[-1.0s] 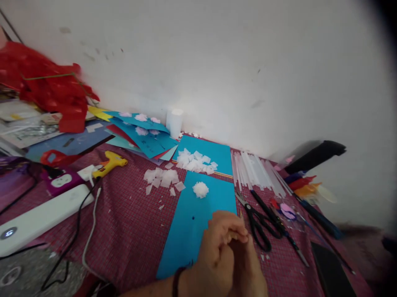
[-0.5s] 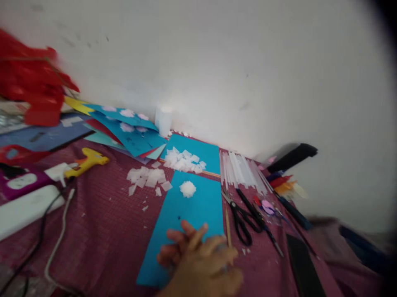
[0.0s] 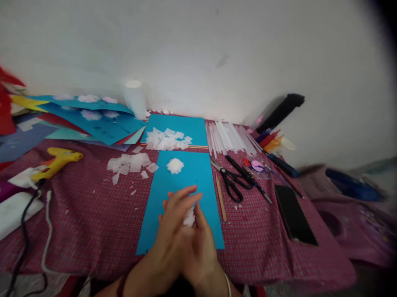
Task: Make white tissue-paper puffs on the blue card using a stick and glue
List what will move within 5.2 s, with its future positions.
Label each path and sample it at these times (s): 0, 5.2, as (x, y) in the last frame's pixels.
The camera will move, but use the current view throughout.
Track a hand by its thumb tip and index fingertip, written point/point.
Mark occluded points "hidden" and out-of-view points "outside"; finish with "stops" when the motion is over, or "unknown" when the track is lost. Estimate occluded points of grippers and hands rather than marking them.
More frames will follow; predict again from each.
left hand: (182, 216)/(198, 210) (122, 218)/(128, 218)

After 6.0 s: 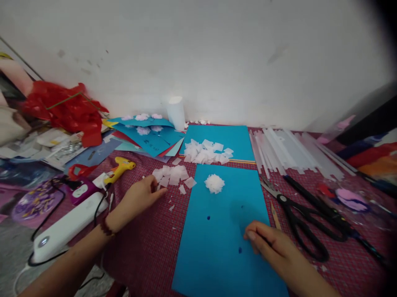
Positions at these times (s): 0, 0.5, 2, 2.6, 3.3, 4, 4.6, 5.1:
white tissue piece: hidden (153, 200) hidden hidden (160, 193) stops
left hand: (164, 188)/(156, 191) (156, 200)/(152, 198) (162, 181)/(159, 181) (163, 177)/(163, 172) (159, 173)/(163, 168) (158, 172)/(163, 169) (138, 170)/(141, 172) (178, 163)/(174, 168)

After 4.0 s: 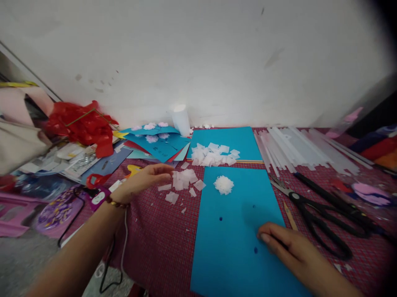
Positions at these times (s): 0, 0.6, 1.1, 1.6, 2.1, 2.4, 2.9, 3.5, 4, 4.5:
small white tissue square: (185, 165) (185, 165) (186, 164) (193, 167) (254, 229) (240, 237) (223, 221) stops
left hand: (169, 176)/(173, 173) (150, 175)/(152, 178) (187, 166)/(183, 172) (195, 167)/(193, 172) (263, 233)/(253, 237) (236, 236)/(230, 235) (221, 216)/(212, 221) stops
right hand: (260, 236)/(263, 249) (260, 234)/(263, 249) (259, 233)/(266, 249) (260, 232)/(266, 247) (255, 230)/(262, 231) (252, 235)/(251, 234) (257, 234)/(250, 236) (261, 246)/(243, 238) unknown

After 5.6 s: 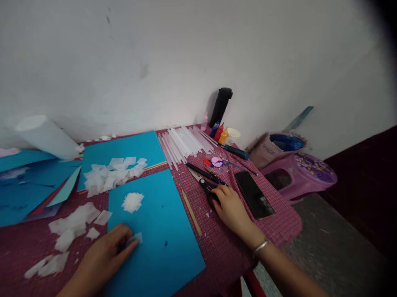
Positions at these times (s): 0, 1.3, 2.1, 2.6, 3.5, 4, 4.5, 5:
right hand: (215, 198)/(210, 192) (211, 208)/(213, 212) (211, 209)/(213, 211) (216, 207)/(216, 211) (208, 233)/(209, 237) (199, 185)/(199, 187) (180, 172)/(181, 173) (176, 176)/(176, 176)

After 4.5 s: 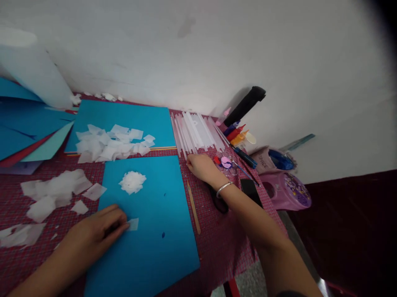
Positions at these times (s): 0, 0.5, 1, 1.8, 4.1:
left hand: (126, 227)/(119, 235) (128, 227)/(120, 234) (127, 227)/(119, 235) outside (20, 230)/(8, 241)
right hand: (189, 164)/(188, 165) (184, 167)/(183, 167) (183, 166)/(181, 165) outside (184, 264)/(177, 268)

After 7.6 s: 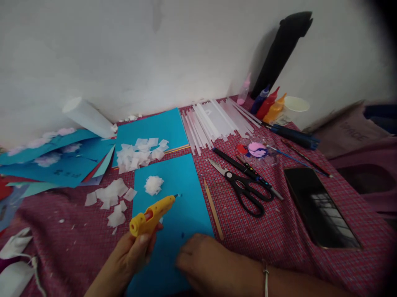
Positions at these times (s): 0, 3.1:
left hand: (150, 229)/(158, 232) (148, 235)/(149, 249)

